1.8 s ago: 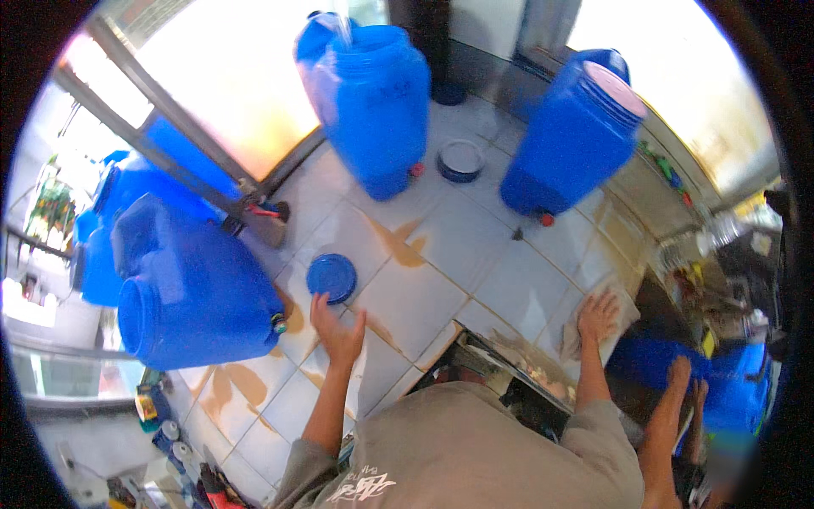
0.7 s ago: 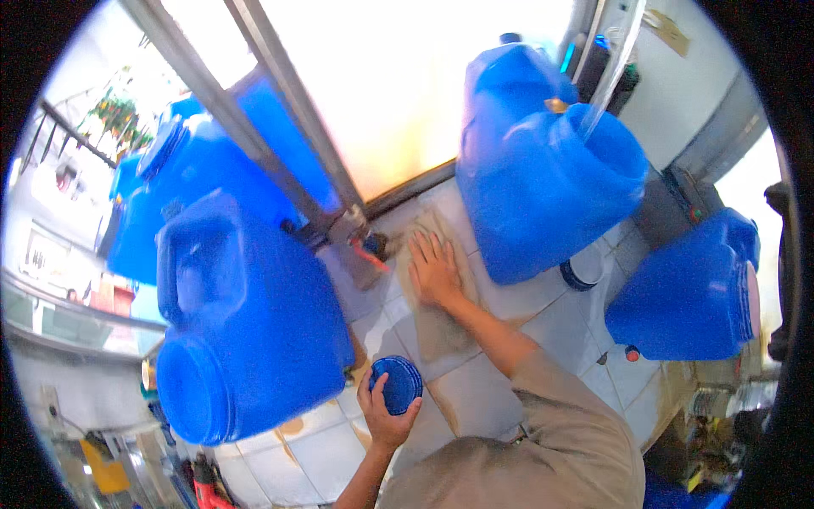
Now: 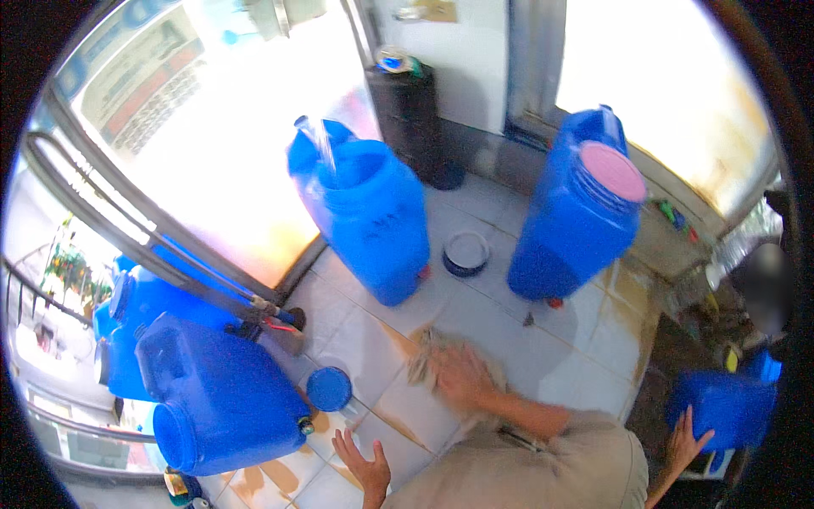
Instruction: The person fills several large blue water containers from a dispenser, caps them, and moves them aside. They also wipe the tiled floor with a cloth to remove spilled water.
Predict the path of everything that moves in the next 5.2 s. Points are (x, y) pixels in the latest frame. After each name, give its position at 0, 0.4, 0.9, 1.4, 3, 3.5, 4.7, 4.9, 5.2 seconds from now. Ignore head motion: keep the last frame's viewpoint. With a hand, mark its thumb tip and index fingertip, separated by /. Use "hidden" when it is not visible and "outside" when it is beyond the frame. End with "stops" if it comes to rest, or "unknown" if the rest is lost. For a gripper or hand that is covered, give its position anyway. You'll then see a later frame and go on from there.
beige cleaning cloth: (450, 365) (471, 356) (591, 419) (558, 384) hidden hidden hidden hidden (307, 280)
left hand: (377, 443)/(346, 428) (420, 440)/(398, 419) (438, 437)/(424, 413) (398, 452)/(371, 438) outside outside outside outside outside
right hand: (441, 380)/(433, 360) (477, 359)/(482, 334) (610, 404)/(625, 402) (534, 387)/(534, 372) (471, 375)/(470, 359) (461, 384)/(458, 367) (468, 397)/(472, 370) (462, 402)/(463, 376) (457, 406)/(456, 382)

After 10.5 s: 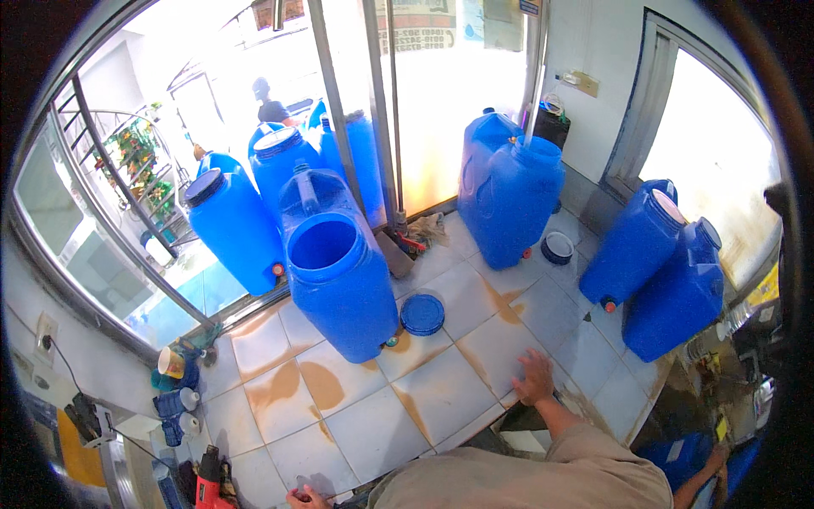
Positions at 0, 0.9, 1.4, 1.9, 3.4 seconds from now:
red valve lever: (413, 244) (413, 244) (413, 244) (410, 240) (399, 223)
left hand: (303, 484)/(293, 490) (309, 484)/(303, 492) (307, 425)/(291, 420) (331, 332)/(272, 294) (330, 354)/(272, 360)
right hand: (513, 382)/(520, 360) (516, 380)/(524, 358) (432, 348)/(433, 326) (405, 249)/(420, 242) (533, 303)/(543, 287)

